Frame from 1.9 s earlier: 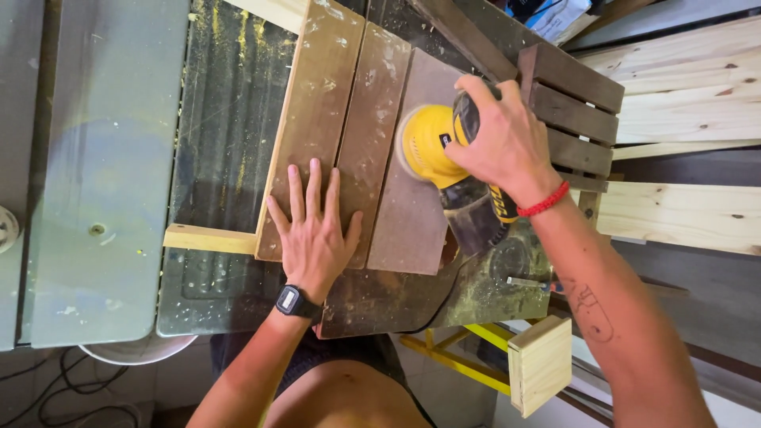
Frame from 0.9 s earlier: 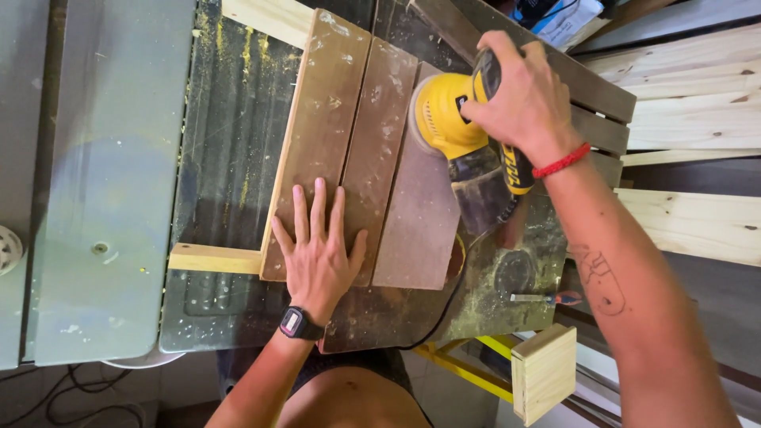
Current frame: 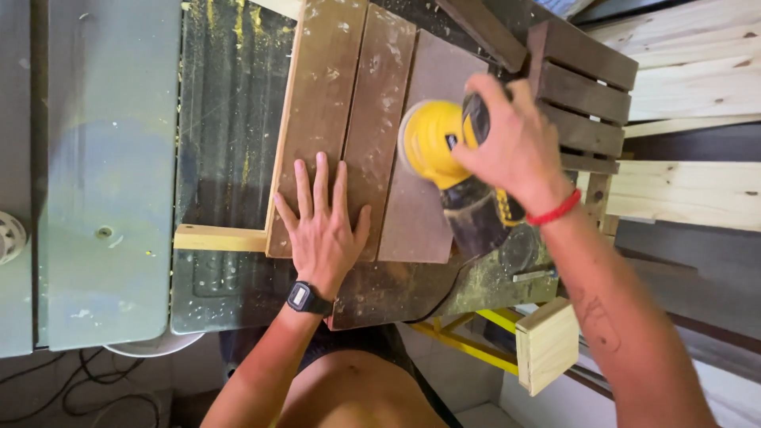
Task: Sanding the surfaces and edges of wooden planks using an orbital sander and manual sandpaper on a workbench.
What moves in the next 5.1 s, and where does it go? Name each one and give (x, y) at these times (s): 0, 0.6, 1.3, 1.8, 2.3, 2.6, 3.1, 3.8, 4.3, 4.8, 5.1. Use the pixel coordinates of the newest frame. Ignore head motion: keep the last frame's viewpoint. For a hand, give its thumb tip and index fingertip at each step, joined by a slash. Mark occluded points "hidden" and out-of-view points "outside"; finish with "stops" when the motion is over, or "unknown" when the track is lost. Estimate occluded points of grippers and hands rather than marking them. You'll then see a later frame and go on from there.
yellow and black orbital sander: (459, 152) (456, 175) (508, 96) (478, 223) (500, 136) (521, 108) (504, 166) (532, 121) (534, 109) (533, 105) (529, 114)
right hand: (458, 147)/(468, 95) (454, 172)/(465, 117) (508, 77)/(524, 20) (475, 240)/(482, 184) (497, 124)/(512, 67) (526, 67)/(571, 44) (504, 179)/(542, 108) (537, 122)/(572, 43) (540, 108)/(577, 28) (539, 106)/(572, 25) (535, 112)/(562, 32)

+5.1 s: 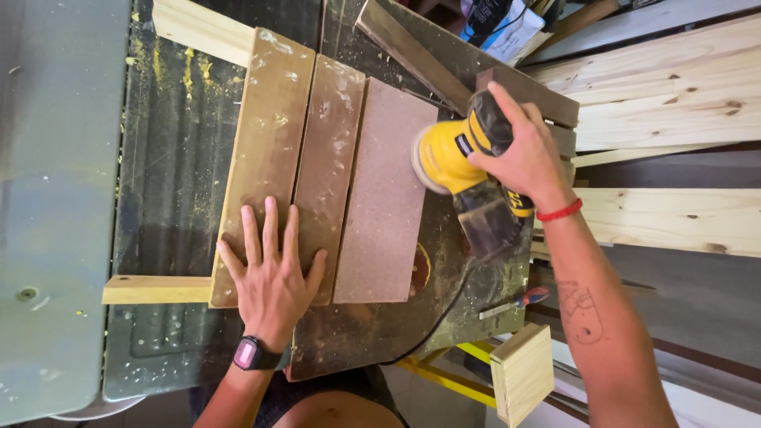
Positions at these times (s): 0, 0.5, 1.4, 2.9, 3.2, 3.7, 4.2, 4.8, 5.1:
yellow and black orbital sander: (470, 159) (450, 191) (427, 238) (410, 224) (414, 194) (410, 203) (417, 190) (414, 169) (404, 204)
right hand: (475, 157)/(493, 86) (450, 197)/(474, 122) (428, 252)/(452, 185) (413, 234)/(434, 161) (417, 197)/(441, 121) (412, 207)/(431, 132) (420, 198)/(446, 123) (420, 172)/(434, 91) (411, 212)/(418, 136)

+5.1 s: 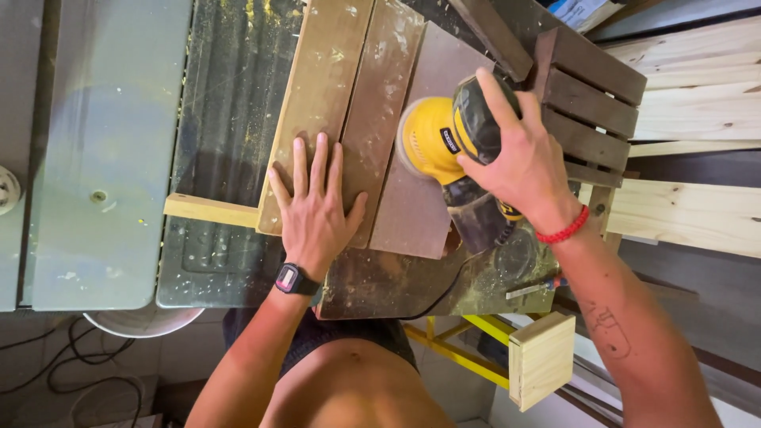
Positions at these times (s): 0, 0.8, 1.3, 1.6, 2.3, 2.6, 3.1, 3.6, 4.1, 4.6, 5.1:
yellow and black orbital sander: (455, 147) (437, 242) (473, 226) (464, 221) (454, 256) (458, 260) (470, 259) (473, 238) (487, 162) (488, 131) (463, 183)
wooden three-plank panel with legs: (373, 121) (373, 121) (373, 121) (373, 121) (373, 121) (346, 110) (351, 139) (347, 174) stops
left hand: (364, 193)/(336, 143) (362, 197)/(339, 147) (363, 199)/(340, 146) (365, 197)/(340, 145) (417, 162)/(403, 115) (441, 58)/(432, 4) (448, 78)/(424, 40) (404, 121)/(403, 60) (383, 183)/(375, 141) (378, 183)/(372, 141) (376, 182)/(373, 144)
right hand: (461, 158)/(481, 73) (453, 270)/(462, 207) (484, 250)/(511, 187) (474, 243)/(502, 184) (464, 295)/(497, 233) (473, 300)/(492, 239) (493, 299)/(503, 241) (479, 270)/(513, 222) (494, 172)/(533, 107) (503, 114)/(531, 60) (467, 179)/(487, 131)

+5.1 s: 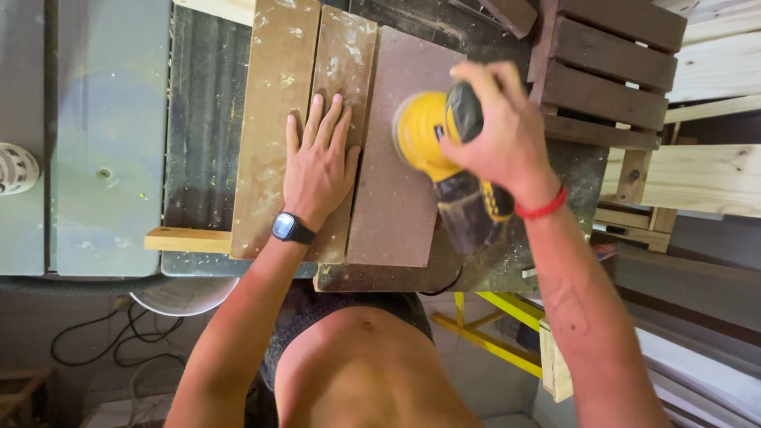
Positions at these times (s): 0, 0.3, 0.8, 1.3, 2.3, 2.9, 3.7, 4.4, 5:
yellow and black orbital sander: (447, 143) (440, 194) (518, 253) (538, 230) (516, 224) stops
round sandpaper disc: (452, 194) (452, 194) (452, 194) (452, 194) (450, 195) (437, 180) (413, 242) (395, 172) (420, 145)
left hand: (355, 147)/(349, 108) (355, 145)/(350, 106) (357, 148)/(351, 106) (355, 205)/(359, 185) (302, 195)/(278, 158) (305, 193)/(282, 155) (311, 193)/(283, 152) (306, 191)/(280, 152) (304, 195)/(279, 156)
right hand: (444, 135)/(458, 79) (437, 211)/(451, 131) (531, 280)/(550, 212) (555, 258)/(575, 202) (446, 206)/(475, 178) (441, 199)/(445, 210) (418, 258)/(389, 251) (391, 200)/(368, 173) (433, 147)/(415, 133)

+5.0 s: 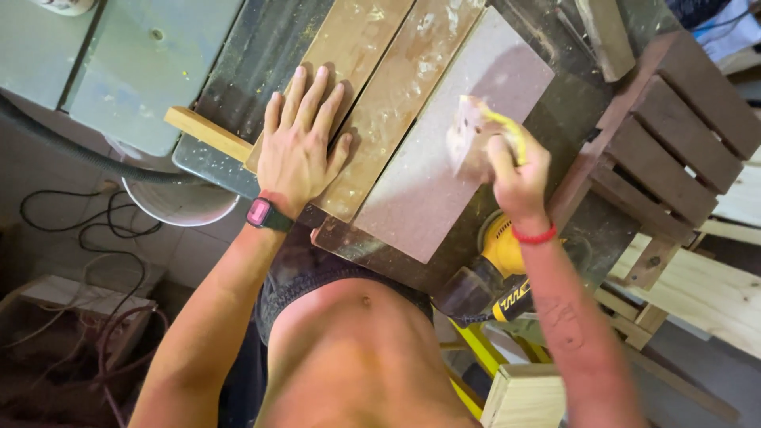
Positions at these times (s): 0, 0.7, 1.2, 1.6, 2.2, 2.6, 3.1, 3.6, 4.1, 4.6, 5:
round sandpaper disc: (483, 134) (442, 208) (507, 27) (474, 63) (438, 111) (420, 188) (480, 40) (430, 117) (432, 142) (497, 56) (513, 45)
left hand: (350, 135)/(341, 84) (419, 216)/(423, 207) (378, 123)/(353, 54) (381, 116)/(353, 49) stops
right hand: (497, 140)/(484, 118) (440, 217)/(443, 208) (503, 34)/(494, 19) (479, 46)/(468, 36) (442, 105)/(436, 89) (408, 176)/(404, 166) (494, 38)/(478, 21) (433, 113)/(430, 101) (431, 133)/(423, 125) (524, 59)/(505, 31) (526, 51)/(518, 22)

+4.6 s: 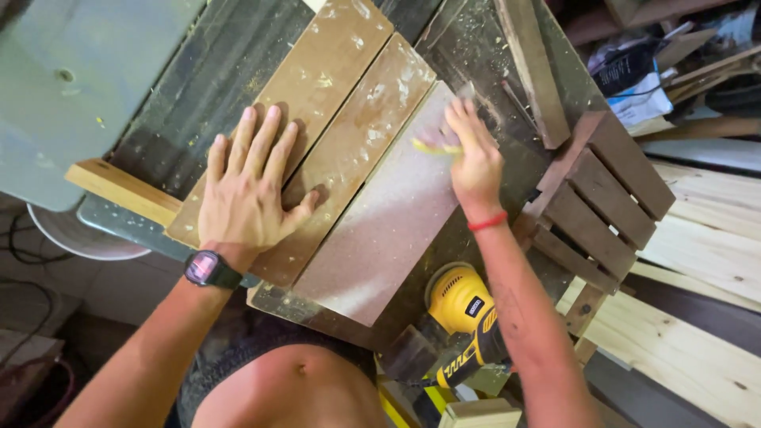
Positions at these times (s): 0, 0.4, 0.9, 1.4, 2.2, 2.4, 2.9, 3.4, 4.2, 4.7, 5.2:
round sandpaper disc: (442, 133) (457, 124) (472, 144) (501, 149) (493, 133) (455, 96) (433, 174) (445, 197) (482, 151) (481, 149) (494, 146)
left hand: (320, 193)/(293, 121) (321, 194)/(289, 120) (323, 196)/(294, 122) (324, 196)/(297, 124) (326, 199)/(298, 125) (326, 200)/(296, 125) (321, 204)/(302, 130) (322, 203)/(305, 130) (329, 202)/(314, 130) (324, 201)/(310, 129) (322, 202)/(306, 132)
right hand: (468, 136)/(450, 110) (470, 129)/(462, 102) (493, 156)/(479, 127) (507, 163)/(506, 146) (496, 150)/(494, 152) (464, 122)/(462, 121) (449, 189)/(453, 161) (444, 216)/(459, 195) (479, 173)/(505, 150) (454, 133)/(505, 140) (486, 155)/(486, 140)

